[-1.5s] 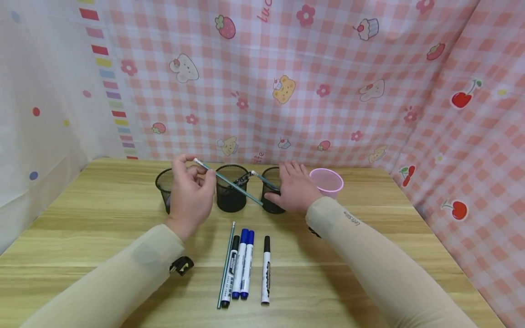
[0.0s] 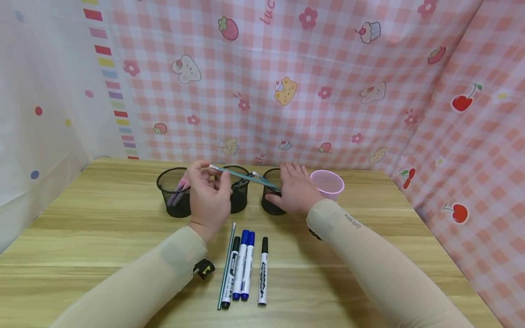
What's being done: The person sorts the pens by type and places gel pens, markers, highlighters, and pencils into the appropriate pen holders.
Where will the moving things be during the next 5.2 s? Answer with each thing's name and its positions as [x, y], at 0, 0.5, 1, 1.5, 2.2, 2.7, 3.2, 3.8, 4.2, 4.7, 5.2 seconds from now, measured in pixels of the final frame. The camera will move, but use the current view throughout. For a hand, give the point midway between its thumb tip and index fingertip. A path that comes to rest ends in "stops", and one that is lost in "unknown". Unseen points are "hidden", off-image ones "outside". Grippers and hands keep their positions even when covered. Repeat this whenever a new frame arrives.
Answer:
teal pencil with white eraser: [245, 177] [255, 180] [263, 181] stops
left hand: [220, 168] [230, 171] [240, 174] [246, 173] [251, 174] [252, 176] [239, 208] [234, 224] [235, 225] [235, 228] [229, 233]

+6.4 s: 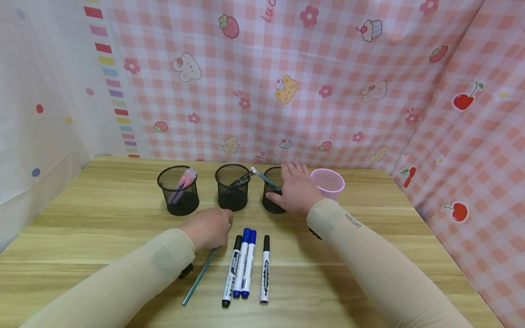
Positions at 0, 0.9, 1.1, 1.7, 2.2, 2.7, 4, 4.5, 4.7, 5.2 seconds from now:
teal pencil with white eraser: [206, 265] [206, 254] [208, 249] [219, 239] [231, 226] [236, 206] [241, 172] [250, 174] [254, 176] [264, 179]
left hand: [227, 228] [229, 218] [230, 212] [235, 202] [233, 187] [227, 174] [214, 158] [226, 162] [232, 163] [245, 167]

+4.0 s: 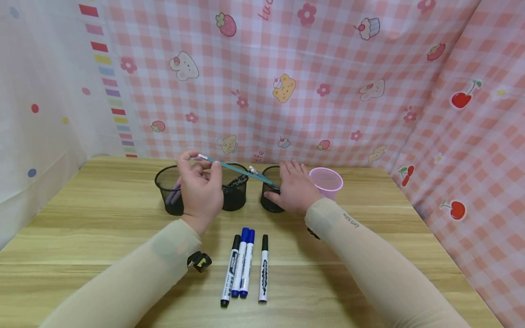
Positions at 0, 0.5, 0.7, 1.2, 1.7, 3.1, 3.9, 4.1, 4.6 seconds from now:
teal pencil with white eraser: [239, 171] [248, 174] [253, 175] [262, 178] stops
left hand: [212, 158] [224, 161] [229, 162] [243, 167] [250, 169] [253, 188] [238, 221] [236, 226] [236, 233]
right hand: [270, 176] [270, 177] [270, 177] [270, 177] [270, 176] [270, 177] [296, 175] [310, 178] [318, 182]

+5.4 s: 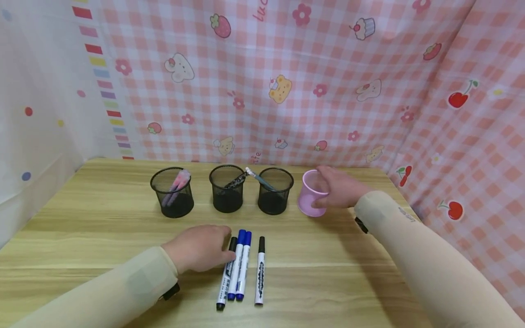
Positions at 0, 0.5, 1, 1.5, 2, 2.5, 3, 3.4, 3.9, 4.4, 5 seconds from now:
white marker with black cap and black end: [227, 272] [226, 272] [225, 271] [225, 272] [216, 271] [213, 261] [220, 249] [232, 238] [250, 222] [268, 196] [281, 180]
left hand: [233, 240] [234, 242] [233, 242] [231, 245] [231, 244] [234, 232] [236, 219] [240, 209] [250, 194] [256, 176] [264, 168]

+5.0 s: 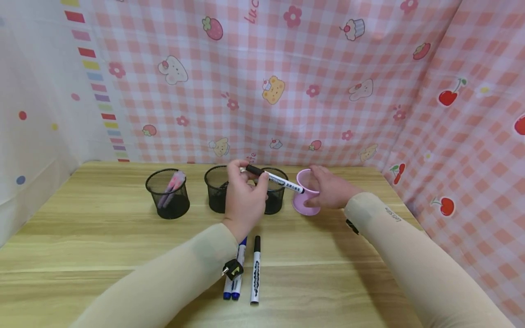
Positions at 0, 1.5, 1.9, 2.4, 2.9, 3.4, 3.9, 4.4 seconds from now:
white marker with black cap and black end: [276, 179] [293, 177] [298, 180] [303, 182] [307, 186] stops
left hand: [258, 168] [279, 166] [284, 169] [288, 173] [290, 178] [280, 196] [250, 215] [240, 229]

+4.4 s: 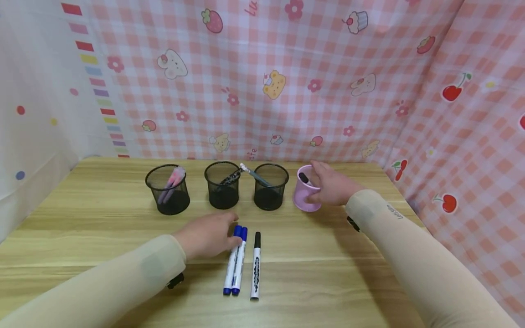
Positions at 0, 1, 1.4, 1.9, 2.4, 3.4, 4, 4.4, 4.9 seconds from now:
white marker with blue cap: [232, 260] [231, 260] [225, 259] [223, 259] [224, 253] [237, 231] [247, 218] [254, 208] [262, 193]
left hand: [240, 226] [240, 232] [237, 231] [235, 233] [237, 224] [242, 201] [245, 191] [246, 183] [247, 174]

